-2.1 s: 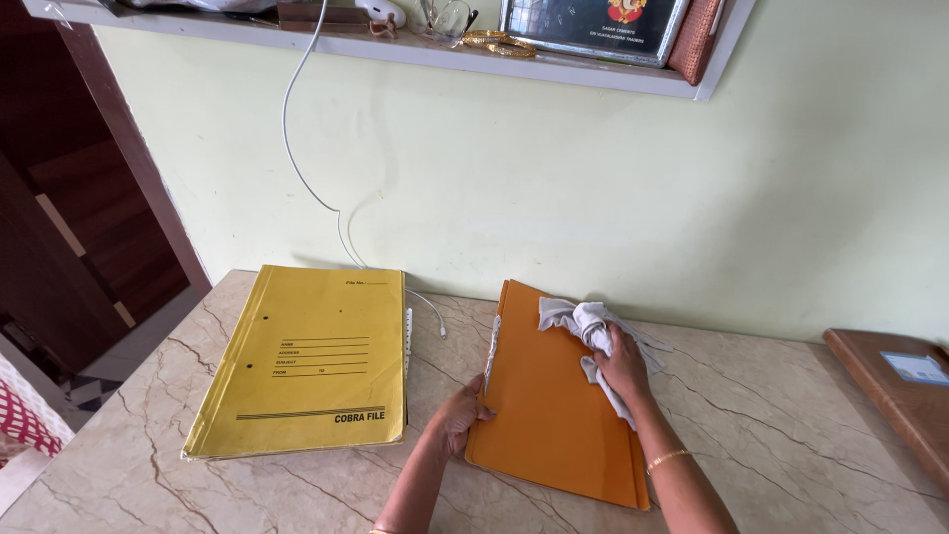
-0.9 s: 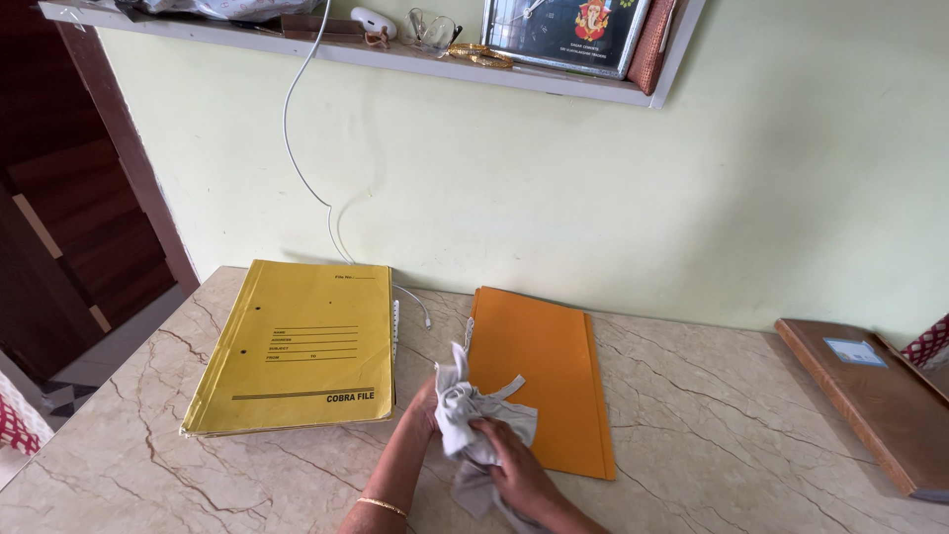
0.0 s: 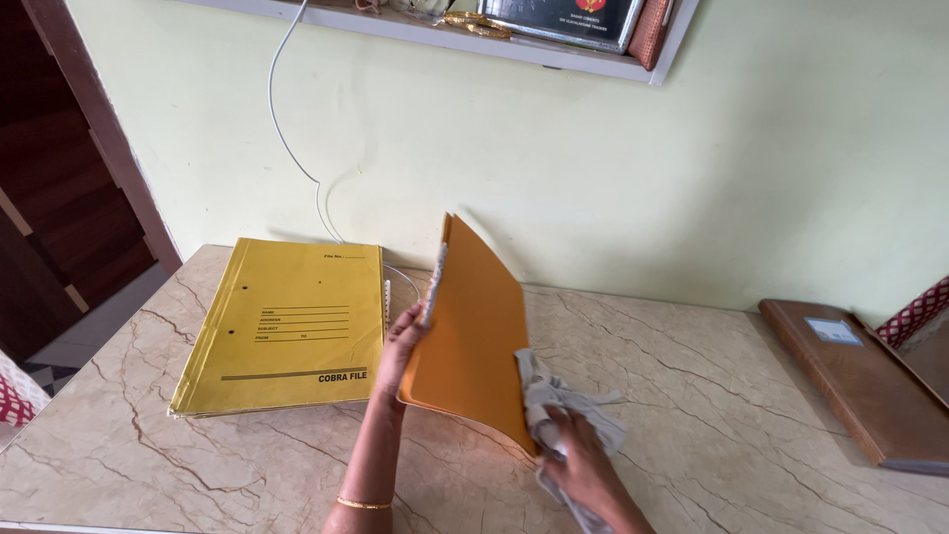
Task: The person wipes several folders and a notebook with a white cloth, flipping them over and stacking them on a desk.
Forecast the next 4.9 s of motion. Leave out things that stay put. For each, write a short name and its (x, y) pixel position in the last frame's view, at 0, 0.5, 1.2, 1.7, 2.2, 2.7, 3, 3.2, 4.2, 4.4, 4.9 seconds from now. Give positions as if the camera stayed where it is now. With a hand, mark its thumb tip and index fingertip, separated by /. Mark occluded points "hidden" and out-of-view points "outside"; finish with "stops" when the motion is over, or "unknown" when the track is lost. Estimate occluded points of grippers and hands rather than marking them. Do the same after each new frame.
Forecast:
orange Cobra file folder: (472, 338) (516, 310) (534, 316) (586, 333) (733, 397) (723, 375) (722, 367) stops
white cloth: (566, 423) (555, 419) (509, 417) stops
left hand: (423, 324)/(427, 304) (480, 344)/(492, 322) (479, 344)/(461, 307) (517, 375)/(502, 333) (670, 405)/(663, 380) (686, 403)/(673, 380) (682, 417)/(679, 376) (676, 417)/(685, 377) (678, 407)/(671, 366) stops
right hand: (543, 460)/(549, 407) (462, 415)/(486, 391) (537, 372)/(528, 367) (630, 397)/(629, 383) (780, 455)/(772, 451) (770, 432)/(767, 431) (780, 422)/(773, 422) (794, 431)/(783, 422) (773, 437)/(761, 441) (771, 436)/(762, 446) (772, 433)/(772, 457)

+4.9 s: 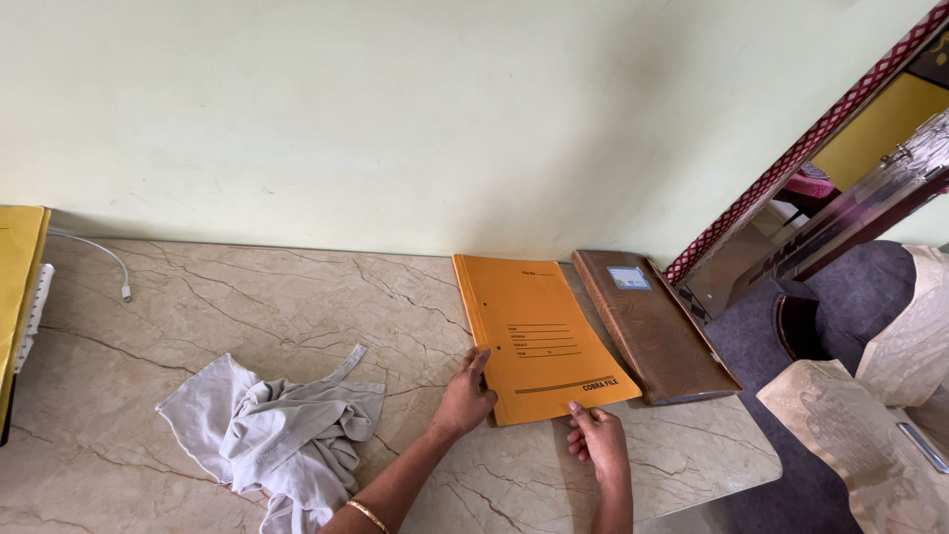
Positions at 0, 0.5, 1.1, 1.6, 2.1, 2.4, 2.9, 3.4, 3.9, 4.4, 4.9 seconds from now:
left hand: (485, 395)/(483, 349) (488, 400)/(487, 353) (502, 412)/(499, 371) (493, 412)/(494, 376) (487, 410)/(492, 378) (493, 413)/(496, 382) (497, 418)/(500, 383) (507, 445)/(503, 387) (501, 437)/(501, 391) (500, 432)/(493, 381) (466, 412)/(457, 374)
right hand: (574, 402)/(573, 424) (570, 405)/(574, 429) (581, 394)/(586, 414) (493, 337)/(502, 319) (511, 326)/(526, 310) (491, 330)/(504, 310) (477, 336)/(489, 309) (478, 335)/(492, 310) (475, 333)/(489, 311) (476, 343)/(492, 318) (442, 340)/(454, 318)

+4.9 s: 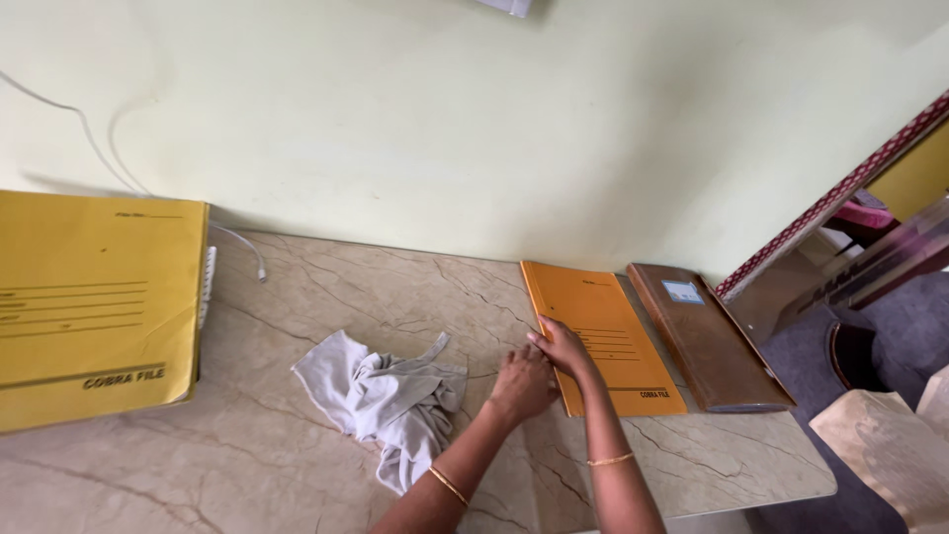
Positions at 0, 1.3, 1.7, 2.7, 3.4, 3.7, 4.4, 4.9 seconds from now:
yellow Cobra file folder: (89, 304) (113, 272) (152, 276) (185, 236) (523, 257) (604, 298) (617, 325) (615, 340)
left hand: (557, 395)/(548, 361) outside outside (109, 390)/(94, 360) (477, 325)/(473, 299) (553, 335)/(549, 314) (580, 372)/(576, 346) (582, 371)/(571, 345)
right hand: (530, 331)/(540, 313) (240, 364)/(232, 339) (287, 328)/(288, 323) (354, 307)/(351, 270) (598, 324)/(599, 296) (686, 355)/(687, 347) (691, 377)/(690, 373) (689, 381)/(693, 382)

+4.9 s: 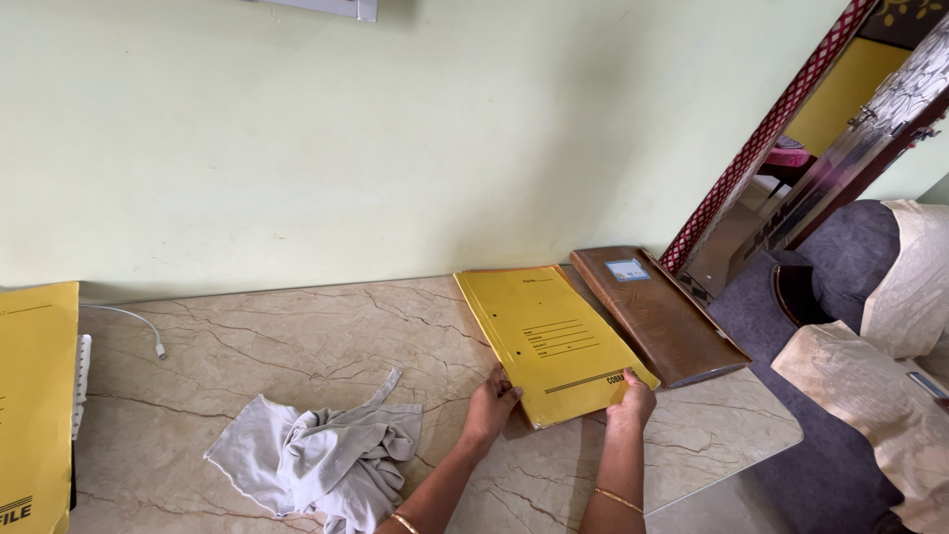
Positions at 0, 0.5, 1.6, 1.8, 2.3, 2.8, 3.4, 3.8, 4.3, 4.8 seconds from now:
yellow Cobra file folder: (550, 341) (550, 342) (546, 337) (546, 338) (545, 338) (545, 338) (546, 337) (546, 339) (543, 338) (530, 344)
left hand: (517, 388)/(503, 362) (521, 397)/(503, 362) (521, 403)/(508, 368) (519, 403)/(508, 368) (518, 405)/(508, 369) (520, 407)/(510, 369) (534, 429)/(519, 382) (537, 430)/(520, 384) (533, 426)/(516, 383) (541, 405)/(530, 360)
right hand: (628, 366)/(633, 364) (631, 370)/(644, 368) (632, 371)/(657, 369) (629, 371)/(656, 367) (625, 370)/(650, 366) (608, 359)/(631, 343) (521, 352)/(539, 335) (561, 353)/(589, 348) (594, 363)/(640, 372) (555, 339)/(593, 324)

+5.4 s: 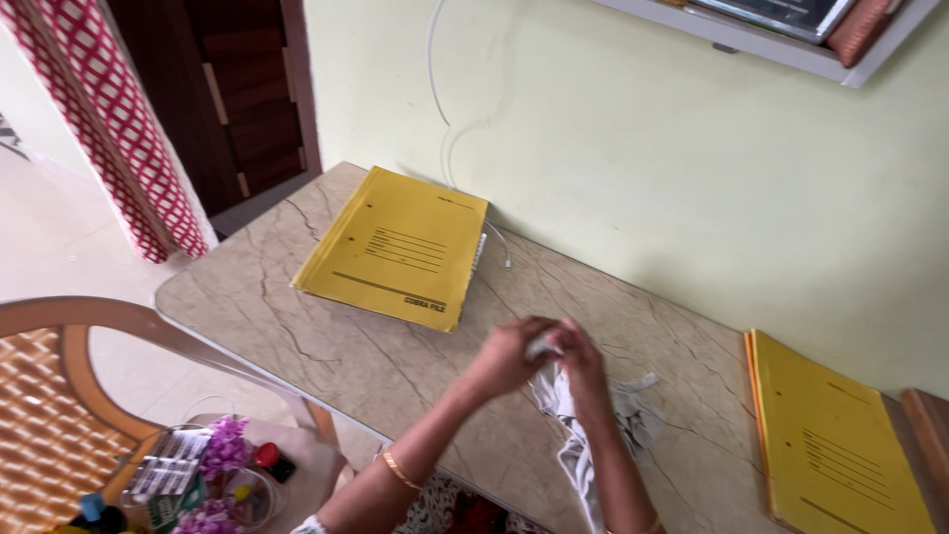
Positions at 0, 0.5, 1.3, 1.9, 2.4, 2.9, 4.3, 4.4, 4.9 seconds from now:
yellow Cobra file folder: (397, 246) (410, 245) (422, 262) (428, 253) (454, 262) (444, 259) (453, 282) (452, 285) (537, 288)
left hand: (553, 354)/(562, 325) (343, 288)/(322, 262) (350, 299)/(337, 273) (372, 298)/(368, 266) (404, 319)/(415, 292) (381, 316)/(380, 285) (381, 332)/(389, 309) (381, 338)/(387, 310) (449, 381)/(438, 314)
right hand: (564, 339)/(568, 321) (471, 325)/(481, 309) (502, 330)/(504, 325) (485, 332)/(491, 315) (506, 327)/(512, 315) (500, 333)/(501, 320) (533, 329)/(528, 317) (536, 330)/(531, 318) (620, 393)/(626, 361)

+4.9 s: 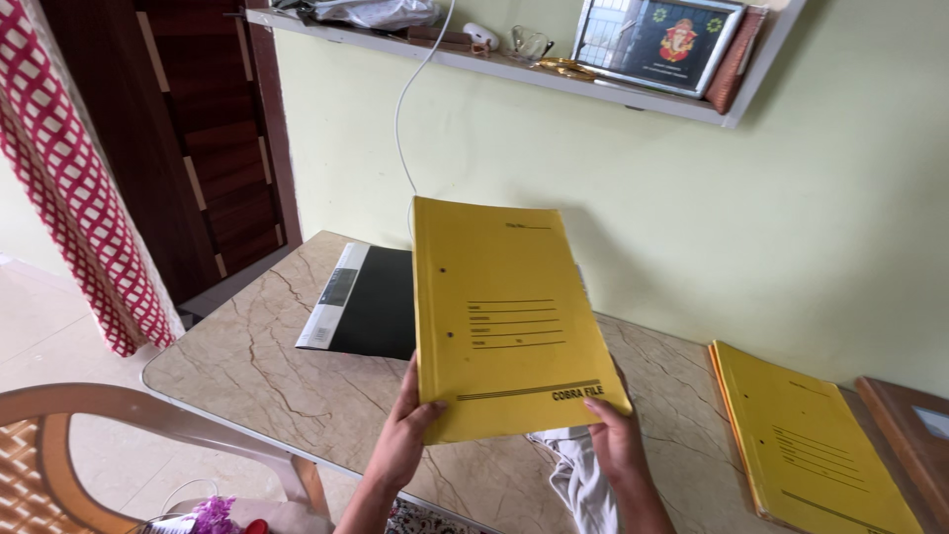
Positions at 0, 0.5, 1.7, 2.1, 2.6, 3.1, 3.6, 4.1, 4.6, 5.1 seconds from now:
white cloth: (578, 472) (578, 472) (578, 472) (578, 472) (578, 472) (578, 472) (578, 472) (578, 472) (578, 472) (530, 407)
yellow Cobra file folder: (507, 319) (683, 352) (805, 433) (802, 436) (804, 434) (802, 427) (799, 428) (804, 441) (773, 400) (773, 400)
left hand: (437, 407)/(421, 350) (589, 419)/(580, 364) (752, 486)/(718, 433) (749, 492)/(717, 442) (752, 495)/(720, 446) (753, 498)/(724, 449) (751, 506)/(723, 456) (765, 516)/(739, 477) (673, 460)/(667, 408) (393, 353)/(392, 331)
right hand: (592, 401)/(594, 373) (731, 454)/(740, 433) (893, 521)/(903, 515) (888, 514)/(897, 510) (893, 530)/outside (890, 524)/(936, 525) (858, 509)/(878, 498) (822, 478)/(824, 460) (678, 403)/(664, 392) (489, 415)/(498, 375)

